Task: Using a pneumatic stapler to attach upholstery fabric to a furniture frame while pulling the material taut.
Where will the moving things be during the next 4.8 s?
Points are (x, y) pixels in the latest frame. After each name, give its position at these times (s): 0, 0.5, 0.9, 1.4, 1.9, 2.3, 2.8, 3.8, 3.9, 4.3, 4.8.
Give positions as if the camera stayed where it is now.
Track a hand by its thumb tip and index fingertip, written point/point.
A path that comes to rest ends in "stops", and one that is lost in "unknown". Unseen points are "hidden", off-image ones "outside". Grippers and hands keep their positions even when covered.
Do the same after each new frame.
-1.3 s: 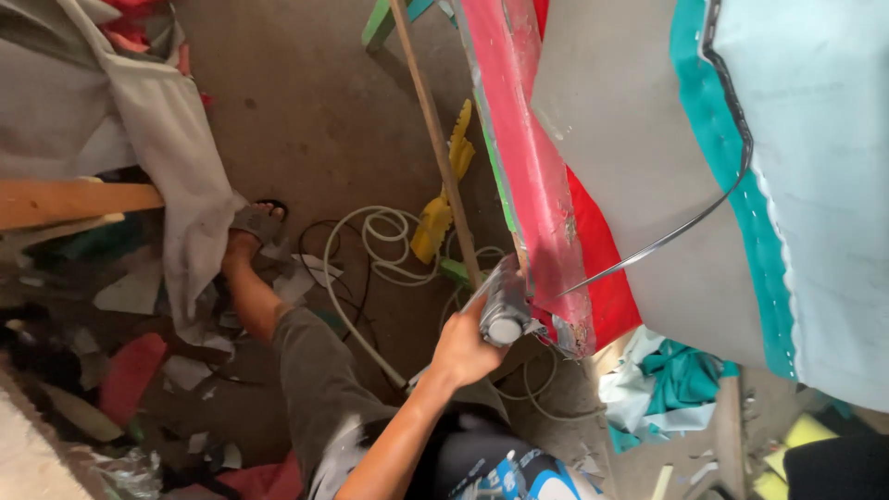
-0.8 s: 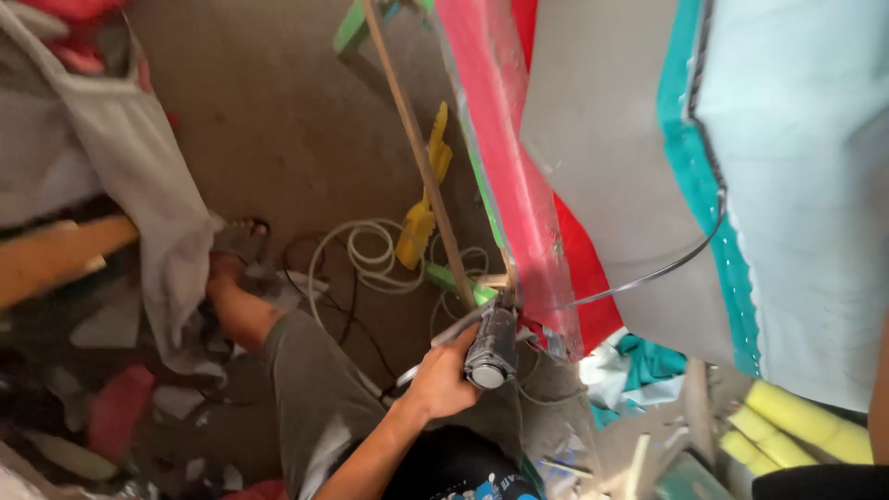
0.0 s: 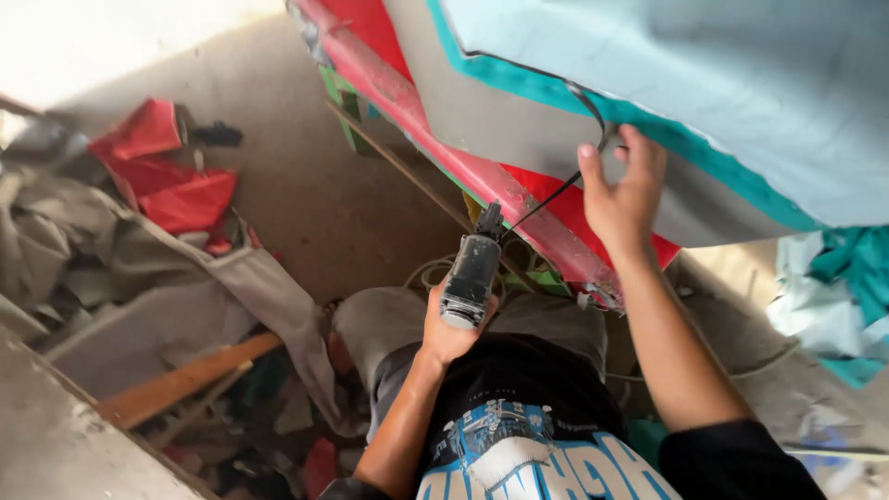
gray pneumatic stapler: (472, 271) (515, 212) (568, 179) (579, 175) (582, 192) (591, 190) (596, 194) (602, 192) (602, 192) (589, 171) (593, 171)
thin black tack strip: (594, 111) (626, 131) (641, 116) (638, 109) (638, 125) (650, 145) (654, 154) (660, 157) (660, 159) (664, 139) (659, 130)
left hand: (492, 300)/(480, 294) (530, 249)/(518, 245) (564, 223)/(564, 193) (574, 222)/(568, 163) (581, 226)/(571, 172) (593, 224)/(575, 166) (591, 224)/(578, 169) (589, 223)/(582, 171) (592, 224)/(583, 179) (588, 214)/(581, 186) (585, 218)/(579, 197)
right hand: (595, 149)/(628, 130) (617, 130)/(625, 144) (638, 118)/(638, 142) (642, 114)/(641, 141) (639, 127)/(644, 150) (640, 123)/(646, 155) (640, 124)/(649, 160) (646, 122)/(657, 161) (646, 121)/(655, 160) (654, 118)/(664, 141) (652, 111)/(661, 142)

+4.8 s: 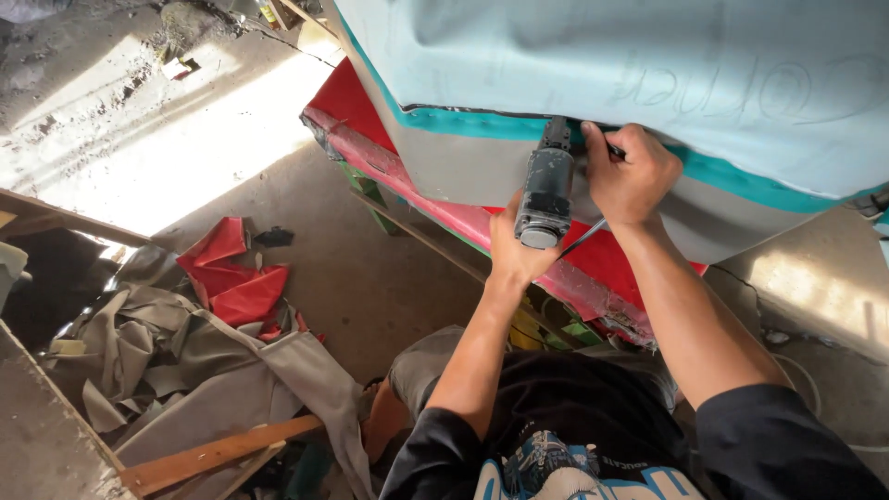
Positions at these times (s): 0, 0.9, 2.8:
gray pneumatic stapler: (546, 187) (561, 178) (590, 191)
thin black tack strip: (600, 137) (607, 132) (624, 139)
left hand: (550, 235)/(539, 215) (571, 218)/(554, 207) (598, 224)/(576, 179)
right hand: (586, 121)/(607, 148) (594, 110)/(611, 134) outside

